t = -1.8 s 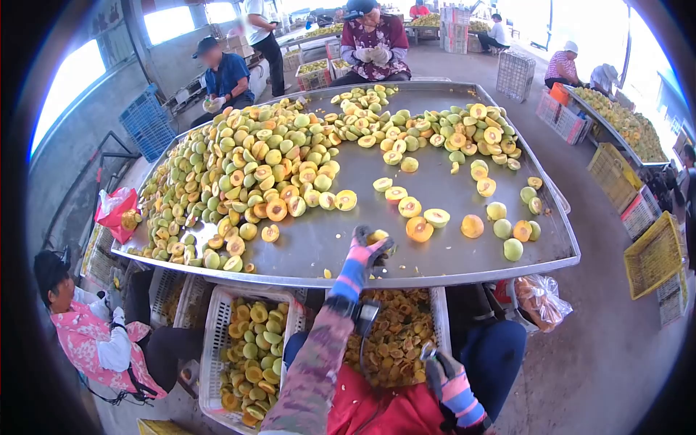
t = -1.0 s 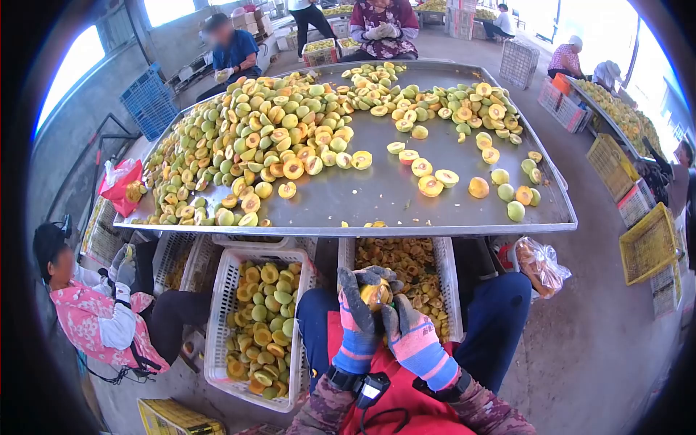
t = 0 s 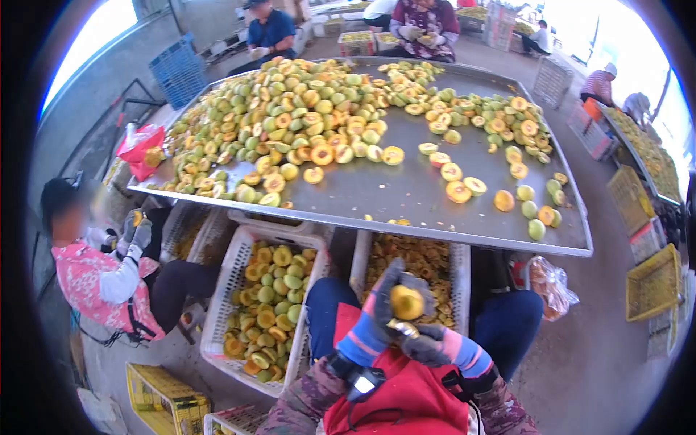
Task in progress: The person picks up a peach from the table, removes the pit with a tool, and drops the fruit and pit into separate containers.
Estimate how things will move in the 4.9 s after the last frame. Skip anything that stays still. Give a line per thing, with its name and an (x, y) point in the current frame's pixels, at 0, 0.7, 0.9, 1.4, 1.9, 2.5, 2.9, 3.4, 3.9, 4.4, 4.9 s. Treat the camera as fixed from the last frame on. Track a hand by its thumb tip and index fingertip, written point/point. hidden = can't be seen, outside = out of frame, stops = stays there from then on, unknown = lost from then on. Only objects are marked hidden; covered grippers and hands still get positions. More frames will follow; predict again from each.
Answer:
green-handled metal pitting tool: (406, 328) (398, 294) (415, 279) (425, 316) (433, 306) (447, 289) (406, 303) (399, 316) (445, 293) (409, 317) (404, 328)
yellow peach half: (407, 302) (382, 301) (353, 303) hidden hidden hidden hidden hidden hidden hidden hidden
yellow-green peach half: (474, 186) (474, 186) (474, 186) (474, 186) (443, 197) (391, 216) (390, 289) (389, 306) (396, 297) (395, 306) (399, 313)
left hand: (393, 270)/(415, 283) (384, 305)/(377, 280) (361, 303)/(353, 283) (459, 186)/(455, 163) (447, 217)/(449, 196) (389, 214)/(392, 204) (376, 283)/(386, 267) (363, 293)/(389, 287) (401, 320)/(392, 275) (402, 300)/(401, 286) (368, 292)/(395, 301)
right hand: (413, 338)/(404, 343) (399, 309)/(405, 299) (410, 288)/(420, 283) (419, 319)/(423, 312) (424, 316)/(433, 302) (444, 318)/(445, 297) (408, 318)/(414, 310) (396, 326)/(401, 313) (434, 311)/(434, 307) (411, 335)/(415, 323) (402, 340)/(403, 329)

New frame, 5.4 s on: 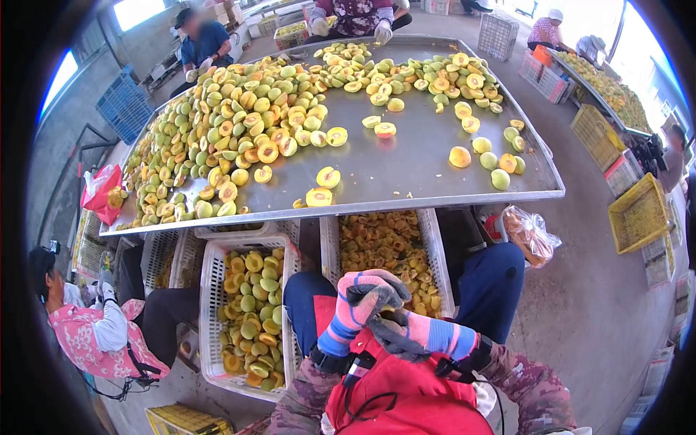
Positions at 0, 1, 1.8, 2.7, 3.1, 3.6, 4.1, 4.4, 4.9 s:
green-handled metal pitting tool: (386, 313) (368, 285) (340, 308) (411, 257) (377, 253) (373, 284) (370, 292) (367, 298) (384, 312)
yellow-green peach half: (355, 291) (343, 287) (312, 284) hidden hidden hidden hidden hidden hidden
orange peach half: (319, 197) (319, 197) (319, 197) (321, 179) (359, 246) (356, 274) (354, 280) (361, 284) (356, 270)
left hand: (387, 293)/(394, 300) (308, 275)/(337, 263) (280, 270)/(312, 270) (331, 182)/(315, 162) (370, 245)/(354, 221) (337, 260)/(345, 254) (324, 255)/(352, 258) (339, 253)/(361, 263) (325, 231)/(352, 251)
right hand: (381, 331)/(371, 333) (368, 305)/(371, 289) (347, 321)/(345, 306) (412, 275)/(414, 267) (380, 272)/(388, 258) (372, 298)/(380, 276) (361, 307)/(364, 279) (365, 315)/(359, 301) (387, 326)/(376, 334)

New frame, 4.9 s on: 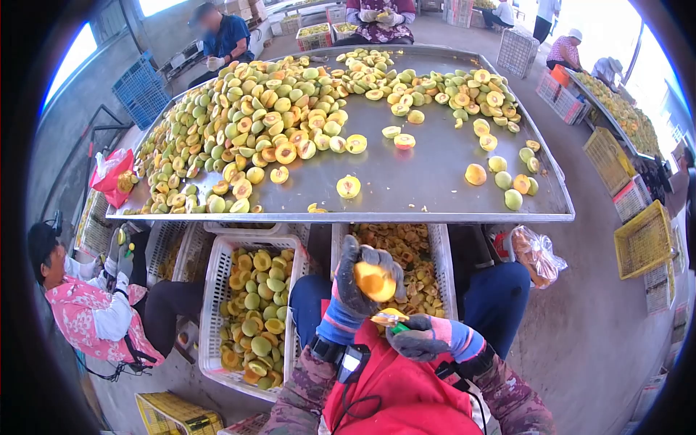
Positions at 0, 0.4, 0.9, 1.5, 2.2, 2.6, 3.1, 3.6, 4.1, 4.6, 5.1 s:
green-handled metal pitting tool: (396, 324) (397, 295) (364, 311) (409, 289) (409, 258) (401, 282) (396, 298) (390, 308) hidden hidden hidden
orange peach half: (374, 282) (360, 273) (361, 282) hidden hidden hidden hidden hidden hidden hidden hidden
yellow peach half: (349, 187) (349, 187) (349, 187) (349, 187) (389, 258) (395, 274) (393, 283) (390, 302) (376, 286) (364, 271) (372, 286)
left hand: (344, 241)/(371, 263) (332, 255)/(358, 249) (314, 263)/(355, 264) (292, 228)/(281, 212) (395, 255)/(393, 230) (382, 257)/(395, 255) (367, 260)/(397, 265) (377, 275)/(399, 289) (405, 284)/(408, 298) (335, 254)/(360, 247) (333, 268)/(369, 270)
right hand: (398, 338)/(385, 344) (395, 308)/(404, 296) (366, 324)/(368, 309) (407, 298)/(409, 290) (406, 279)/(412, 270) (402, 300)/(405, 292) (389, 312)/(395, 296) (388, 325)/(381, 317) (397, 328)/(396, 339) (411, 329)/(414, 319) (382, 322)/(384, 302)

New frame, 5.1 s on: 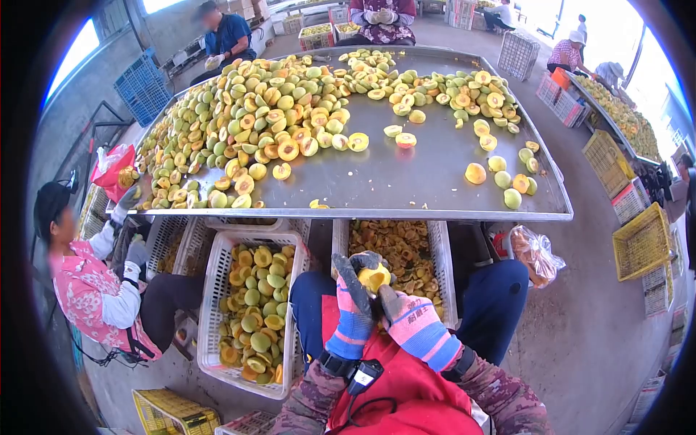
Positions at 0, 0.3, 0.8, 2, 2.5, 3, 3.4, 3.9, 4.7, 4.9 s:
green-handled metal pitting tool: hidden (372, 310) (537, 170) hidden (398, 136) (431, 191) (398, 267) (368, 289) (396, 302) (402, 305)
yellow peach half: (374, 278) (353, 281) hidden hidden hidden hidden hidden hidden hidden hidden
bunch of peach halves: hidden hidden hidden (350, 127) (392, 186) stops
orange-fleshed peach half: hidden hidden hidden hidden hidden (368, 179) (383, 249) (356, 282) (352, 286) (352, 287)
left hand: (336, 260)/(371, 262) (324, 264)/(349, 265) (370, 173)/(361, 151) (315, 116)/(317, 105) (379, 147)/(378, 138) (345, 164)/(366, 162) (362, 242)/(376, 225) (329, 261)/(357, 266) (357, 267)/(371, 282) (376, 288)/(379, 283)
right hand: (383, 315)/(385, 295) (372, 326)/(362, 308) (532, 174)/(535, 172) (389, 89)/(388, 87) (398, 140)/(397, 139) (433, 199)/(435, 182) (403, 284)/(400, 277) (374, 298)/(375, 286) (378, 307)/(373, 314) (388, 316)/(381, 334)

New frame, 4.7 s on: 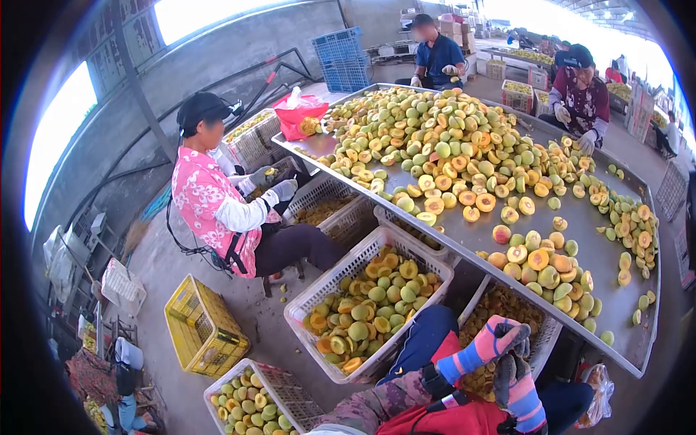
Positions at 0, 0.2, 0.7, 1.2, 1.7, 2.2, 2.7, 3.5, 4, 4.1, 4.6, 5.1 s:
green-handled metal pitting tool: (507, 368) (507, 373) (506, 382) (492, 347) (514, 360) (527, 368) (530, 353) (501, 373) (497, 372) (493, 376) (495, 378) (491, 382)
orange-fleshed peach half: (499, 339) (496, 339) (489, 339) (480, 351) hidden hidden hidden hidden hidden hidden hidden hidden
green-skinned peach half: hidden hidden hidden hidden hidden hidden (515, 345) (503, 362) (500, 361) (498, 365) (503, 363) (500, 375)
left hand: (521, 328)/(520, 343) (522, 349)/(525, 346) (492, 331)/(499, 325) (476, 349)/(482, 327) (484, 302)/(485, 292) (518, 330)/(520, 325) (525, 332)/(528, 334) (501, 352)/(509, 346) (498, 338)/(507, 349) (502, 342)/(509, 352) (509, 340)/(515, 351) (515, 360)/(517, 365)
right hand: (505, 364)/(496, 367) (510, 373)/(497, 383) (500, 384)/(506, 379) (490, 360)/(497, 353) (507, 367)/(514, 362) (521, 372)/(526, 368) (526, 365)/(531, 359) (488, 383)/(498, 375) (487, 382)/(497, 373) (481, 388)/(490, 375) (485, 386)/(495, 375) (479, 389)/(483, 381)

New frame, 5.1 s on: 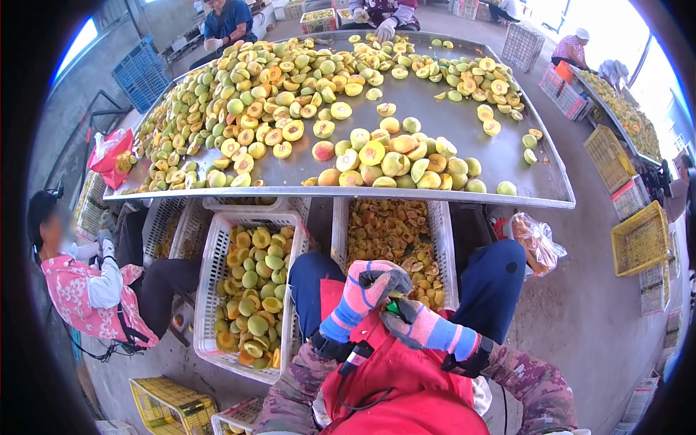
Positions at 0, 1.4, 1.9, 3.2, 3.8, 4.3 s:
green-handled metal pitting tool: (391, 306) hidden (364, 289) (410, 244) (389, 271) (392, 291)
green-skinned peach half: (396, 294) (364, 250) (357, 267) hidden hidden hidden
orange peach half: hidden (349, 179) (349, 179) (372, 201) (380, 259) (390, 270)
left hand: (394, 273)/(403, 277) (346, 234)/(366, 223) (325, 243)/(355, 246) (375, 191)/(370, 175) (359, 241)/(381, 241) (371, 236)/(394, 257)
right hand: (384, 321)/(383, 309) (413, 304)/(409, 296) (371, 301)/(379, 287) (417, 265)/(416, 252) (389, 278)/(394, 269) (395, 288)/(382, 296)

